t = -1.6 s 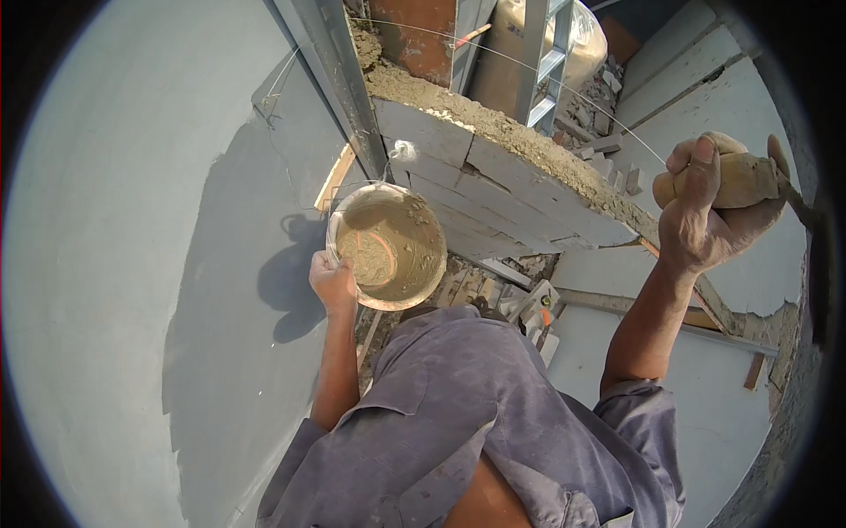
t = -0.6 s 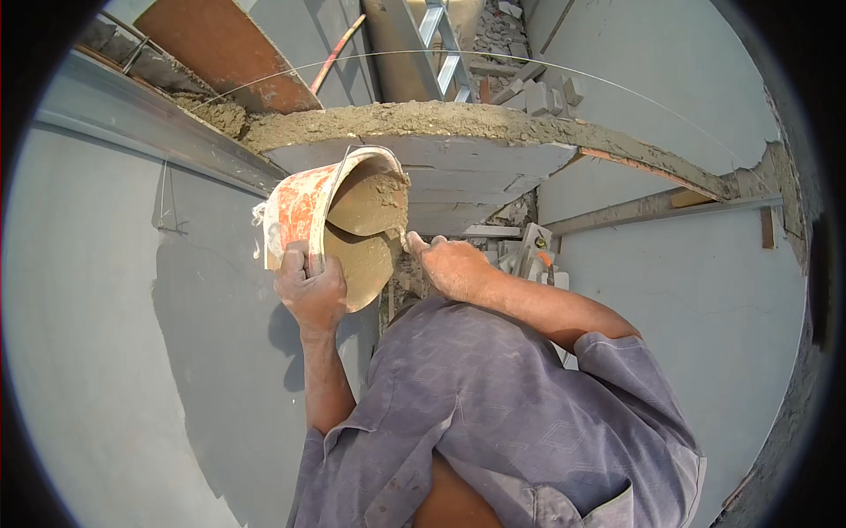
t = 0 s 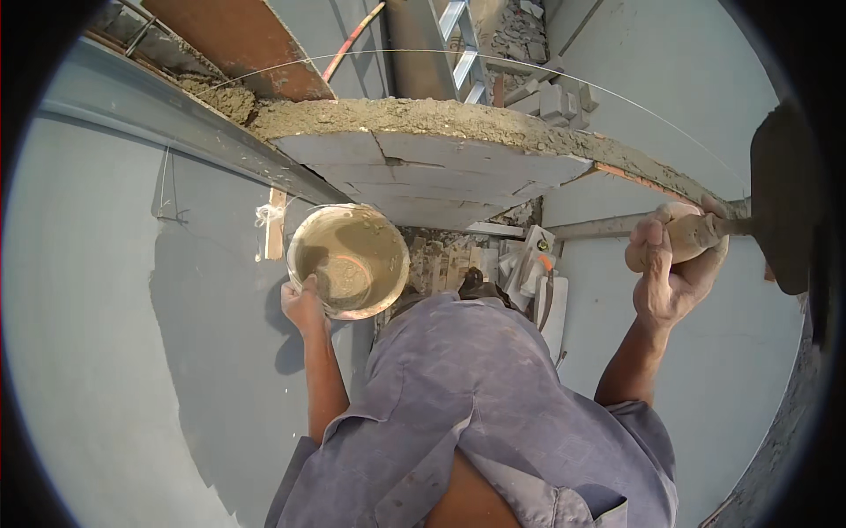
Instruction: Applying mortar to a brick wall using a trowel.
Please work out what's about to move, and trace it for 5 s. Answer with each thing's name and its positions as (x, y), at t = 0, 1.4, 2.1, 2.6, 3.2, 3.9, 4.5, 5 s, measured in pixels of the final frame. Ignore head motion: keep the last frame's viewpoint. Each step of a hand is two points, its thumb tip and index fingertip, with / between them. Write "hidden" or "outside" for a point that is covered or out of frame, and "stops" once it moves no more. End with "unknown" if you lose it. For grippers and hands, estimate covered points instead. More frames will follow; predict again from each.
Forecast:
pointed trowel with wooden handle: (756, 222) (341, 117) (379, 148) (514, 174) (587, 191) (625, 287) (574, 322) outside
mortar-stained orange bucket: (348, 261) (338, 313) (343, 302) (349, 296) (364, 270) (508, 246) (544, 284) (481, 523)
left hand: (309, 278)/(305, 279) (318, 329)/(314, 338) (319, 314)/(313, 316) (325, 300)/(318, 299) (337, 273)/(329, 271) (498, 230)/(491, 223) (528, 224)/(525, 218) (490, 206)/(486, 204)
right hand: (634, 228)/(663, 188) (386, 142)/(380, 118) (390, 181)/(395, 188) (523, 200)/(512, 209) (593, 215)/(580, 221) (600, 289)/(602, 290) (555, 314)/(553, 322) (458, 527)/(445, 527)

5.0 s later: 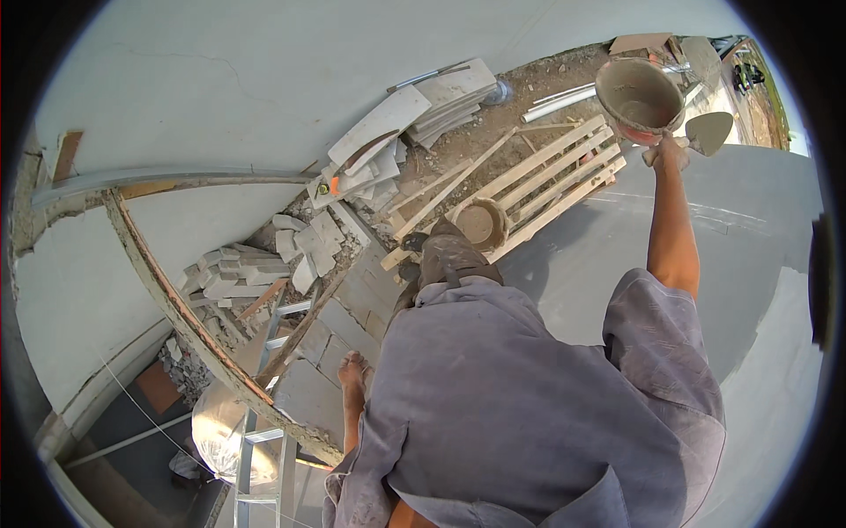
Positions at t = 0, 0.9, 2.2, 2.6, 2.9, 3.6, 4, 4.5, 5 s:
pointed trowel with wooden handle: (694, 137) (485, 155) (478, 237) (508, 276) (511, 283) (447, 234) (434, 250) (490, 198) (466, 165)
mortar-stained orange bucket: (480, 224) (480, 224) (480, 224) (480, 224) (480, 224) (480, 224) (480, 224) (475, 227) (442, 223)
left hand: (357, 350)/(358, 350) (388, 343)/(395, 345) outside/(578, 509) (636, 482)/(636, 455) outside/(695, 491) (421, 333)/(393, 327) (424, 343)/(390, 335) (429, 334)/(398, 327) (422, 266)/(407, 262)
right hand: (659, 133)/(664, 145) (485, 192)/(496, 191) (478, 277)/(486, 262) (495, 300)/(500, 306) (503, 309)/(505, 312) (464, 254)/(465, 247) (460, 253)/(455, 249) (483, 223)/(483, 219) (454, 199)/(453, 193)

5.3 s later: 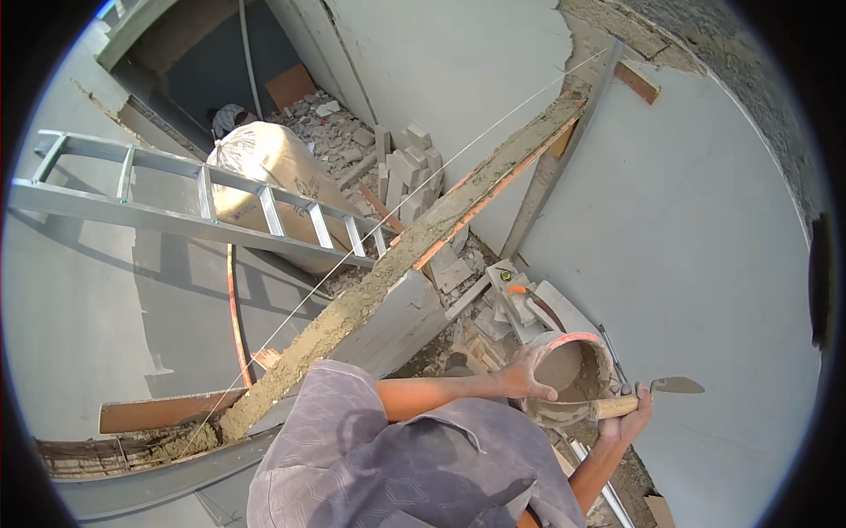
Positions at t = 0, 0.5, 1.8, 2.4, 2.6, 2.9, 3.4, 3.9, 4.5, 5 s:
pointed trowel with wooden handle: (648, 393) (603, 306) (526, 385) (533, 369) (524, 353) (540, 351) (518, 349) (535, 355) (698, 89) (613, 31)
mortar-stained orange bucket: (568, 379) (530, 339) (508, 360) (495, 348) (488, 344) (495, 342) (503, 355) (491, 343) (474, 349) (462, 364)
left hand: (553, 392)/(544, 346) (514, 339)/(510, 322) (480, 373)/(477, 345) (467, 360)/(467, 333) (461, 356)/(460, 330) (465, 355)/(464, 330) (475, 370)/(475, 338) (463, 357)/(460, 328) (451, 366)/(447, 343) (440, 388)/(431, 364)
right hand: (643, 386)/(637, 387) (595, 344)/(595, 349) (545, 401)/(552, 404) (551, 394)/(556, 400) (546, 387)/(552, 384) (568, 372)/(568, 359) (540, 378)/(543, 369) (538, 382)/(542, 367) (690, 105)/(699, 98) (626, 25)/(620, 16)

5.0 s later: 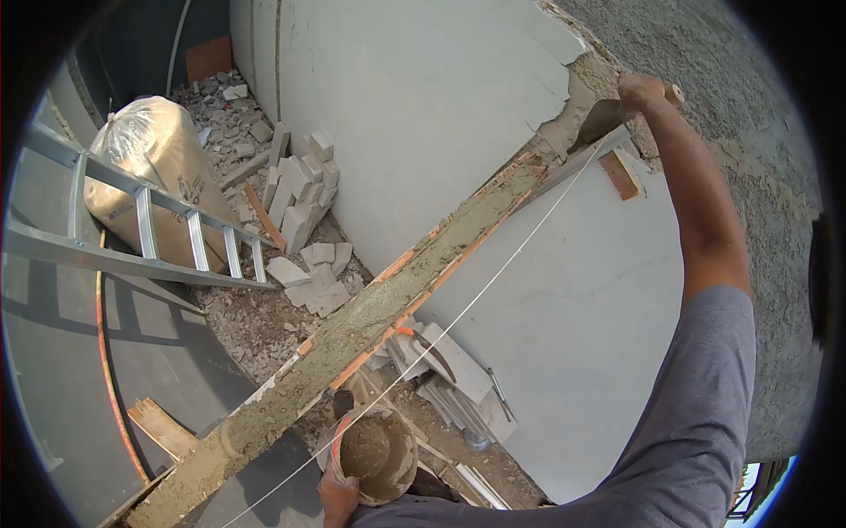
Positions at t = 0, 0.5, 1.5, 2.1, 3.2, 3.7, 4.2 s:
pointed trowel with wooden handle: (616, 111) (598, 104) (590, 115) (575, 348) (425, 448) (648, 296) (645, 105)
mortar-stained orange bucket: (371, 453) (372, 453) (375, 453) (375, 448) (400, 442) (386, 428) (377, 440)
left hand: (351, 479)/(336, 451) (356, 479)/(339, 448) (359, 477)/(342, 448) (354, 471)/(342, 443) (375, 465)/(364, 434) (361, 449)/(353, 419) (358, 466)/(343, 435)
right hand: (636, 113)/(631, 99) (618, 99)/(611, 92) (596, 103)/(596, 99) (610, 370)/(612, 358) (444, 460)/(440, 449) (637, 331)/(641, 333) (669, 104)/(668, 93)

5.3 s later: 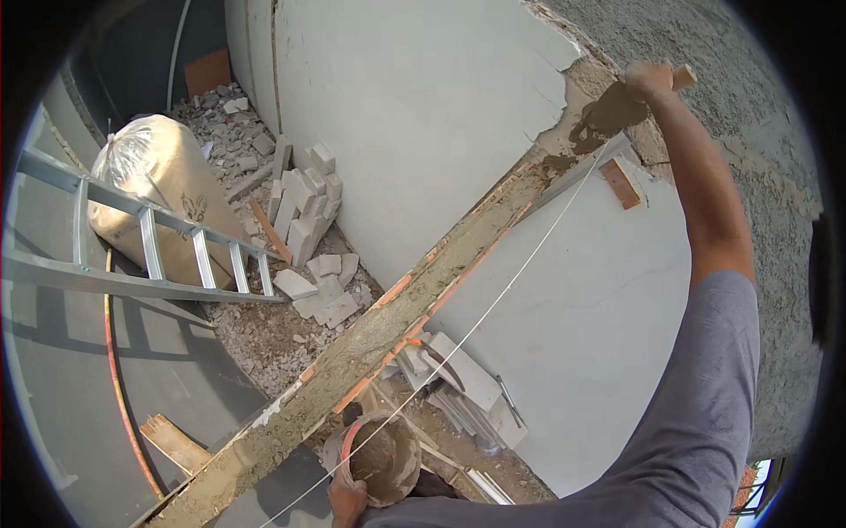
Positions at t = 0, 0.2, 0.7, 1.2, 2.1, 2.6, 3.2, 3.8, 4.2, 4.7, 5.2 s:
pointed trowel with wooden handle: (627, 102) (600, 124) (688, 115) (443, 444) (452, 438) (688, 179) (641, 112) (590, 129) (678, 81) (455, 430) (413, 476)
mortar-stained orange bucket: (377, 458) (379, 457) (381, 451) (389, 449) (391, 440) (387, 443) (377, 446) (372, 453) (375, 453) (380, 444) (398, 462)
left hand: (362, 484)/(344, 454) (364, 480)/(345, 450) (366, 474)/(348, 447) (369, 469)/(351, 442) (370, 457)/(360, 433) (366, 459)/(355, 434) (360, 471)/(343, 443) (358, 480)/(339, 455) (360, 472)/(341, 445) (363, 468)/(347, 439) (376, 483)/(361, 452)
right hand: (634, 98)/(630, 92) (617, 111)/(613, 106) (711, 154)/(714, 149) (465, 443)/(464, 436) (463, 456)/(461, 445) (682, 213)/(681, 230) (659, 113)/(657, 103) (605, 116)/(603, 110) (701, 114)/(703, 116) (481, 442)/(485, 439) (436, 480)/(444, 480)

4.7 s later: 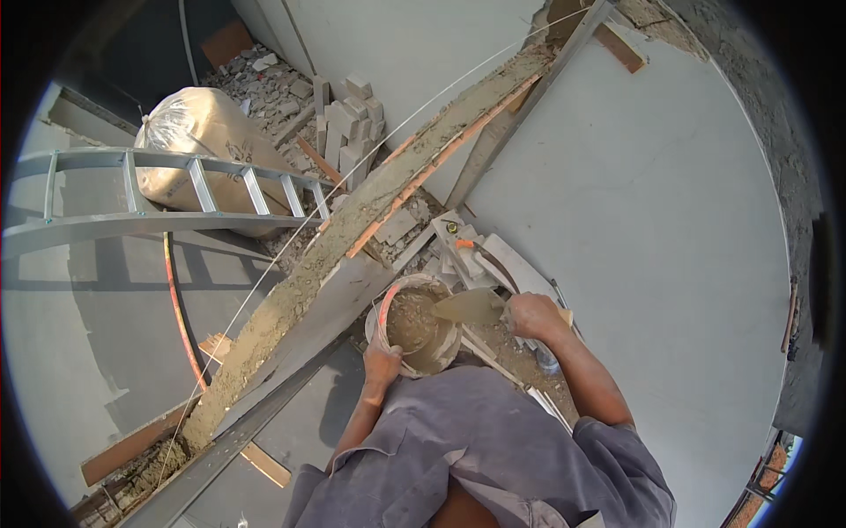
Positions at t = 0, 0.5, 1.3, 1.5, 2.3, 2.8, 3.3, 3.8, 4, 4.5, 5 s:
pointed trowel with wooden handle: (486, 306) (449, 363) (531, 126) (541, 79) (537, 95) (539, 77) (532, 127) (535, 99) (524, 114) (554, 90) (502, 141)
mortar-stained orange bucket: (415, 325) (432, 344) (412, 328) (395, 336) (392, 333) (388, 337) (393, 329) (398, 346) (386, 349) (396, 347) (398, 349)
left hand: (397, 350)/(383, 321) (409, 366)/(396, 334) (385, 349)/(377, 328) (370, 361)/(360, 341) (367, 359)/(356, 342) (364, 364)/(353, 345) (371, 355)/(361, 339) (372, 376)/(359, 354) (365, 380)/(352, 361) (371, 376)/(359, 357) (378, 378)/(365, 356)
right hand: (513, 320)/(518, 318) (471, 368)/(480, 370) (538, 139)/(526, 147) (544, 73)/(531, 76) (542, 90)/(526, 92) (545, 71)/(542, 77) (542, 138)/(538, 150) (518, 130)/(532, 121) (518, 147)/(526, 139) (544, 120)/(548, 118) (508, 182)/(513, 173)

